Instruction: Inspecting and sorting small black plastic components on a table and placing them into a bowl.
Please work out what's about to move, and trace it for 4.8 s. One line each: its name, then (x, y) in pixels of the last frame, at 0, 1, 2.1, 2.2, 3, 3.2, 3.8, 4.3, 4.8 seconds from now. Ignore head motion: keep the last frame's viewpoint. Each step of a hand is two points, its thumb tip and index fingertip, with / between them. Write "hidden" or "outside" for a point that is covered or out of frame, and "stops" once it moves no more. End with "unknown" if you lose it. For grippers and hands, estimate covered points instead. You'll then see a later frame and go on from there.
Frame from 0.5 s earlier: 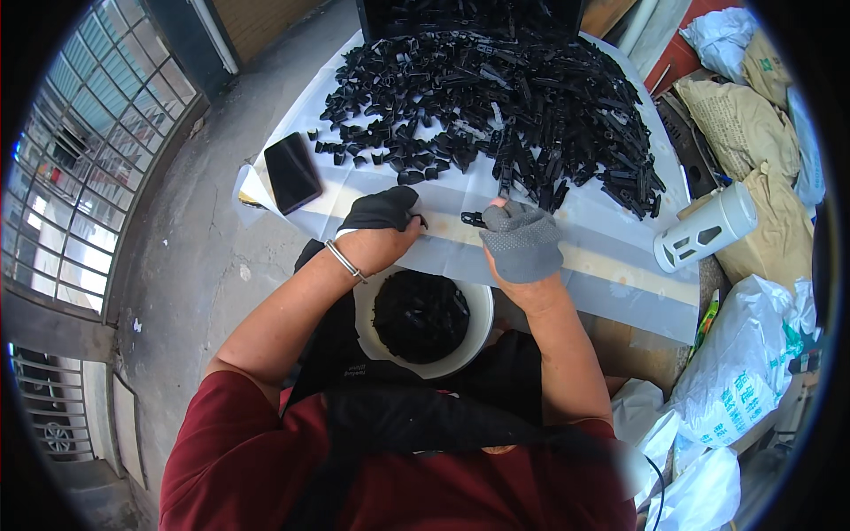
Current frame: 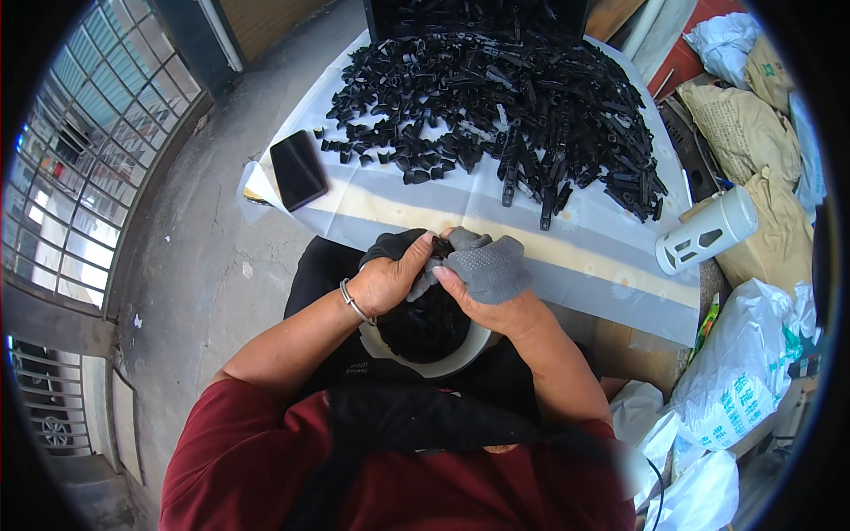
long black plastic clip: (547, 211) (550, 196) (454, 250) (455, 248) (455, 251) (449, 256) hidden hidden hidden
small curved black plastic piece: (416, 177) (416, 177) (445, 245) (446, 243) (441, 243) hidden hidden hidden hidden
long black plastic clip: hidden hidden hidden hidden hidden hidden (505, 193) (459, 235) (464, 233)
left hand: (428, 234)/(436, 261) (406, 207)/(396, 206) (444, 237)/(442, 257) (445, 237)/(445, 259) (432, 229)/(431, 256) (439, 238)/(439, 258) (444, 184)/(454, 180) (441, 245)/(448, 227) (446, 220)/(454, 241)
right hand: (445, 265)/(456, 252) (539, 228)/(534, 216) (454, 266)/(457, 253) (453, 267)/(457, 255) (462, 267)/(464, 252) (449, 265)/(456, 252) (519, 196)/(513, 181) (466, 256)/(454, 232) (457, 241)/(464, 222)

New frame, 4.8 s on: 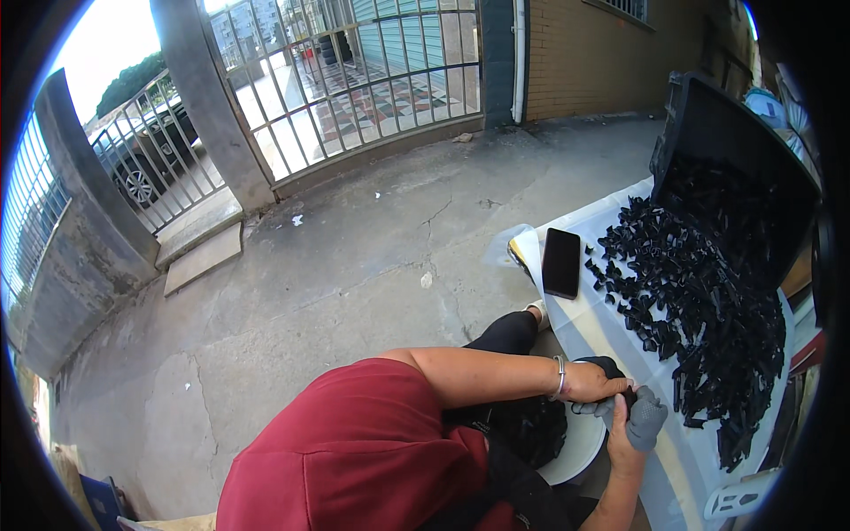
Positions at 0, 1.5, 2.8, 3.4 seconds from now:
long black plastic clip: hidden hidden (680, 381) (637, 377)
left hand: (634, 380)/(619, 397) (633, 331)/(640, 323) (615, 353)/(618, 354) (627, 373)/(618, 369)
right hand: (622, 398)/(635, 389) (667, 396)/(671, 392) (671, 405)/(671, 392) (625, 390)/(636, 377)

